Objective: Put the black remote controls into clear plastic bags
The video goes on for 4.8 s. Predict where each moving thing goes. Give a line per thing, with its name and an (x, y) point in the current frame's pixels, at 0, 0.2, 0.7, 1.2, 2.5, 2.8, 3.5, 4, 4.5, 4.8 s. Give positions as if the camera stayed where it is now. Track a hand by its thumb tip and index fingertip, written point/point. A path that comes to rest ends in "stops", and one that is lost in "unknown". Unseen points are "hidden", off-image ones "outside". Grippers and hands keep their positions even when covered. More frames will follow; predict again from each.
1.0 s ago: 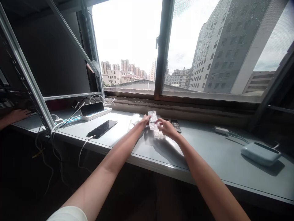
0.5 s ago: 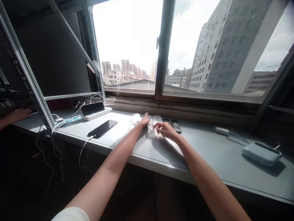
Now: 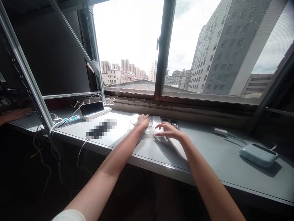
clear plastic bag: (157, 122) (157, 122) (157, 122) (155, 125) (161, 120) (158, 112) (149, 111) (144, 112) stops
clear plastic bag: (149, 130) (149, 131) (143, 134) (143, 134) (143, 134) (143, 134) hidden hidden hidden hidden
left hand: (149, 120)/(148, 116) (154, 123)/(152, 117) (151, 124)/(151, 122) (148, 125)/(149, 121) (157, 109)/(165, 119) (151, 107)/(159, 106) (144, 106)/(151, 104) (132, 104)/(141, 101) (132, 104)/(140, 102) (133, 104)/(134, 102)
right hand: (155, 134)/(155, 130) (156, 139)/(155, 130) (155, 136)/(154, 133) (156, 135)/(154, 135) (163, 117)/(161, 119) (163, 119)/(159, 119) (162, 123)/(157, 122) stops

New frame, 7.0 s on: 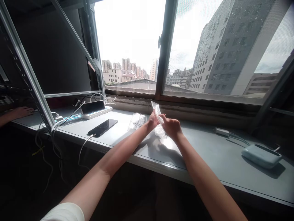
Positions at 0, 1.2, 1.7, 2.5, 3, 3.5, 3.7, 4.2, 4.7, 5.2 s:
black remote control: hidden hidden hidden (175, 123) (175, 125) (179, 122) (181, 118) (179, 109) (176, 113) (179, 110)
clear plastic bag: (158, 112) (160, 115) (154, 114) (148, 113) (148, 114) (149, 113) stops
left hand: (155, 109)/(161, 112) (158, 109)/(163, 111) (151, 111)/(156, 111) (146, 109)/(149, 108) (144, 106)/(151, 107) stops
right hand: (165, 122)/(161, 117) (167, 121)/(163, 114) (164, 123)/(160, 115) (173, 127)/(174, 127) (175, 129)/(178, 127) (179, 119)/(174, 121) (187, 117)/(179, 115) (174, 111)/(177, 113) (175, 111)/(174, 110) (173, 115)/(183, 110)

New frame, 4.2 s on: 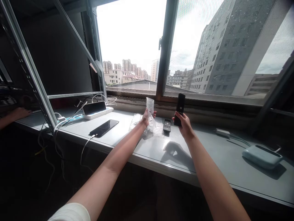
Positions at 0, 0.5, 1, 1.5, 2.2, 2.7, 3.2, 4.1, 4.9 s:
black remote control: (180, 110) (176, 113) (180, 111) (184, 111) (178, 114) (171, 113) (156, 123) stops
clear plastic bag: (151, 112) (150, 112) (150, 112) (150, 111) (150, 111) (144, 110) (139, 111) hidden (138, 109)
left hand: (147, 107)/(153, 108) (146, 108)/(154, 109) (146, 106)/(153, 108) (147, 107)/(154, 109) (146, 107)/(153, 109) (140, 108)/(146, 105) (135, 108)/(141, 105) unknown
right hand: (174, 112)/(177, 113) (175, 112)/(175, 111) (174, 115)/(183, 111) (185, 110)/(183, 114) (180, 112)/(179, 114) (170, 114)/(168, 115) (157, 127)/(154, 122) (156, 131)/(153, 124) (156, 128)/(156, 122)

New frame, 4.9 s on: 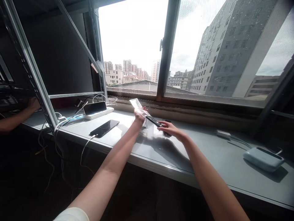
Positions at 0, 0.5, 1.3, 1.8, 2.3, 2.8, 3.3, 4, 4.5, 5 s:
black remote control: (158, 125) (159, 126) (158, 124) (155, 124) (153, 123) (154, 119) (156, 115) (152, 117) (156, 117) (152, 118)
clear plastic bag: (139, 109) (143, 109) (149, 108) (147, 109) (147, 110) (148, 110) (154, 111) (150, 115) (155, 116) (152, 118)
right hand: (157, 129)/(156, 123) (155, 127)/(156, 121) (156, 125)/(157, 120) (153, 130)/(155, 118) (156, 136)/(154, 117) (155, 128)/(160, 114) (157, 124)/(157, 115) (156, 128)/(153, 118) (158, 125)/(157, 114) (157, 127)/(154, 120)

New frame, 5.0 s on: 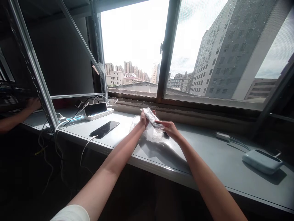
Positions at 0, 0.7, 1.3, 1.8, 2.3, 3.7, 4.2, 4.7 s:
black remote control: (152, 119) (152, 120) (154, 121) (151, 120) (151, 120) (152, 127) (149, 126) (145, 125)
clear plastic bag: (152, 119) (152, 120) (154, 121) (151, 121) (152, 121) (154, 127) (150, 126) (146, 126)
left hand: (143, 110)/(150, 108) (144, 111)/(152, 109) (148, 110)/(156, 110) (140, 110)/(147, 108) (141, 110)/(147, 108) (153, 121)/(153, 119) unknown
right hand: (157, 128)/(154, 122) (155, 130)/(156, 121) (157, 129)/(154, 120) (155, 129)/(154, 122) (156, 129)/(155, 125) (159, 130)/(157, 128) (159, 131)/(153, 128) (153, 137)/(149, 135)

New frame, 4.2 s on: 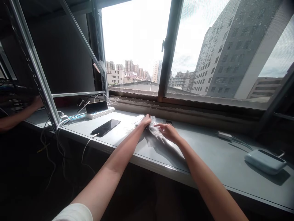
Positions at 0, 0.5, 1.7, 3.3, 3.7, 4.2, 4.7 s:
black remote control: (150, 125) (146, 124) (139, 121) stops
clear plastic bag: (151, 125) (147, 125) (139, 120) stops
clear plastic bag: hidden (158, 128) (158, 128) (160, 118) (152, 112) (153, 115) (154, 114)
right hand: (160, 130)/(154, 127) (154, 136)/(150, 133) (156, 143)/(154, 137) (163, 122)/(159, 122) (162, 124)/(159, 124) (165, 124)/(158, 120) (167, 122)/(160, 119)

